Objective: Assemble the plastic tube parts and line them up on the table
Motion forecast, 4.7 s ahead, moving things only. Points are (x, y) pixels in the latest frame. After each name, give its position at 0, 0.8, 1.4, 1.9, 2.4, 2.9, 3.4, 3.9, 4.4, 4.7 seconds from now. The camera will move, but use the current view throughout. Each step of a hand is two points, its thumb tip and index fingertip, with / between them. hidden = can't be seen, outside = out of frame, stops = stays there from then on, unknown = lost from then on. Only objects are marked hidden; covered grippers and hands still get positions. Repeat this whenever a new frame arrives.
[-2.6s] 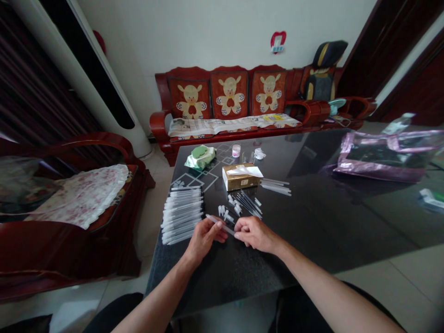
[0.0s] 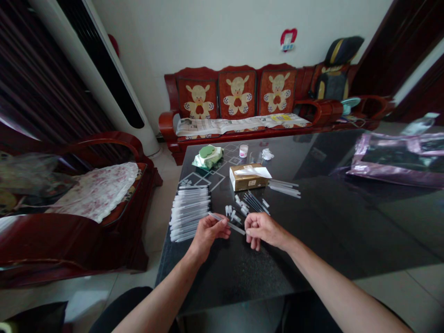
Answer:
translucent plastic pen tube: (228, 224) (226, 223) (220, 218) stops
small white end plug: hidden hidden hidden (245, 212) (247, 213) (240, 216) (237, 220) stops
left hand: (228, 220)/(228, 221) (226, 220)/(225, 220) (220, 215)/(220, 215) (217, 214)/(218, 214) (217, 213)/(218, 214) (218, 212)/(217, 214) (218, 213)/(219, 214) stops
right hand: (246, 232)/(246, 231) (268, 203)/(267, 206) (265, 204)/(266, 205) (249, 215)/(245, 214) (247, 211)/(250, 213) (242, 216)/(241, 218) (239, 222)/(240, 223) (238, 223)/(239, 223) (238, 219)/(240, 220) (238, 218)/(240, 219)

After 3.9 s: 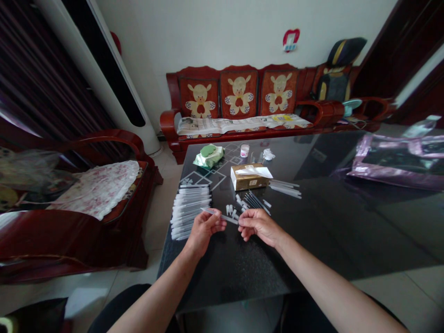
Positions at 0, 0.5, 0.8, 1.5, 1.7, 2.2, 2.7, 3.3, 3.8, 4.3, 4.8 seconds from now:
right hand: (239, 222)/(240, 222) (239, 218)/(241, 219) (240, 217)/(241, 218) (241, 212)/(239, 223) (239, 219)/(240, 221) (238, 219)/(240, 221) (239, 219)/(239, 223) (240, 214)/(239, 224) (240, 214)/(238, 225) (240, 214)/(237, 227) (239, 219)/(239, 228)

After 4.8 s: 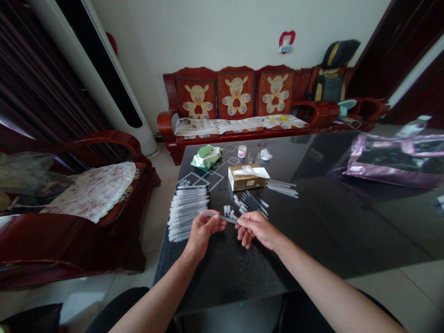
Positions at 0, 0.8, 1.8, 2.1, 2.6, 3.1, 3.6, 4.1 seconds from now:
translucent plastic pen tube: (220, 217) (247, 194) (246, 200) (245, 200) (242, 201) (240, 202) (229, 210) (227, 212)
white plastic pen tip: hidden hidden (226, 208) (226, 208) (226, 208) (223, 210) (206, 201) (209, 204)
left hand: (219, 216)/(219, 214) (229, 225)/(233, 221) (230, 225)/(239, 216) (230, 225)/(235, 221) (228, 225)/(234, 221) (222, 215)/(229, 209) (208, 201)/(208, 197) (210, 202)/(210, 201)
right hand: (237, 220)/(237, 228) (255, 203)/(254, 207) (253, 205)/(252, 209) (253, 206)/(252, 210) (251, 207)/(251, 212) (250, 209)/(249, 213) (245, 217)/(244, 222) (242, 219)/(242, 223)

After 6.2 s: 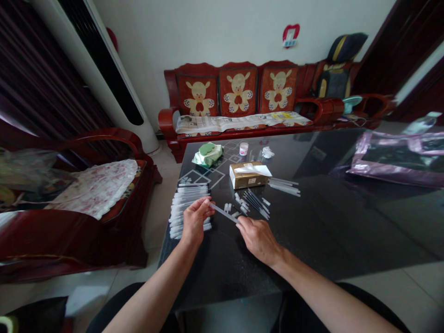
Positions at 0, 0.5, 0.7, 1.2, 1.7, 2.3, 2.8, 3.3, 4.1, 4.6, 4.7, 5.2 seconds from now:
translucent plastic pen tube: (224, 213) (226, 215) (225, 218) (223, 219) (228, 219) (228, 221) (231, 222) (231, 223) (229, 219) (228, 219) stops
left hand: (209, 200)/(211, 198) (211, 202)/(212, 198) (211, 202)/(211, 197) (211, 201)/(213, 198) (222, 211)/(226, 211) (217, 209)/(221, 229) (220, 211)/(222, 228) (221, 213)/(222, 231) (219, 207)/(217, 229) (216, 206)/(218, 229) (212, 204)/(220, 226) (219, 212)/(222, 228)
right hand: (239, 225)/(238, 229) (238, 225)/(244, 238) (236, 226)/(239, 237) (232, 225)/(232, 237) (239, 221)/(236, 231) (238, 226)/(244, 240) (241, 227)/(252, 241) (242, 227)/(244, 241) (242, 223)/(243, 236) (241, 226)/(240, 236) (241, 225)/(239, 234) (239, 225)/(237, 234)

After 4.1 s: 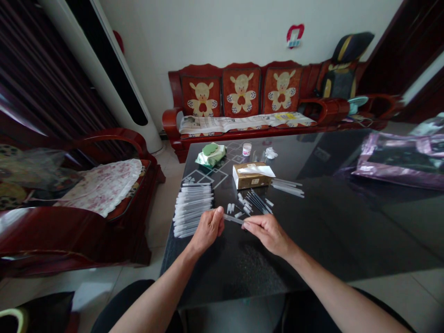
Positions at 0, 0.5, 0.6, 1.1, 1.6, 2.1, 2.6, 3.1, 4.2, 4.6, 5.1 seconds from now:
translucent plastic pen tube: (232, 219) (232, 219) (231, 220) (230, 222) (227, 236) (227, 245) (223, 240) (224, 248) (227, 237) (226, 234) (223, 238)
left hand: (222, 207)/(221, 229) (220, 205)/(221, 229) (216, 204)/(224, 226) (222, 211)/(226, 228) (218, 203)/(235, 226) (225, 215)/(236, 231) (213, 204)/(232, 218) (222, 213)/(235, 237) (226, 239)/(230, 237) (215, 234)/(220, 234) (214, 240)/(217, 239)
right hand: (245, 223)/(246, 236) (245, 226)/(244, 236) (245, 225)/(242, 234) (242, 225)/(240, 234) (236, 237)/(238, 248) (232, 245)/(238, 257) (232, 241)/(244, 254) (229, 250)/(235, 260) (230, 237)/(236, 249) (238, 229)/(235, 233) (237, 235)/(236, 239)

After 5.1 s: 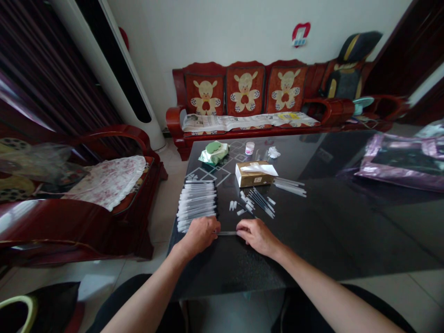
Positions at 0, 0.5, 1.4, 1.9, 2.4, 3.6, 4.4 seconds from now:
translucent plastic pen tube: (226, 233) (214, 227) (214, 225) (204, 229) (194, 232) stops
thin pen refill: (258, 218) (258, 218) (258, 218) (259, 217) (257, 220) (232, 221) (234, 224)
left hand: (217, 236)/(219, 235) (206, 230)/(211, 227) (219, 215)/(223, 215) (223, 225)/(228, 226) (227, 221)/(231, 216) (229, 208)/(228, 215) (232, 211)/(231, 218)
right hand: (240, 231)/(238, 235) (266, 206)/(264, 211) (263, 220)/(262, 223) (264, 219)/(263, 222) (259, 221)/(259, 225) (276, 205)/(273, 208) (287, 195)/(288, 190)

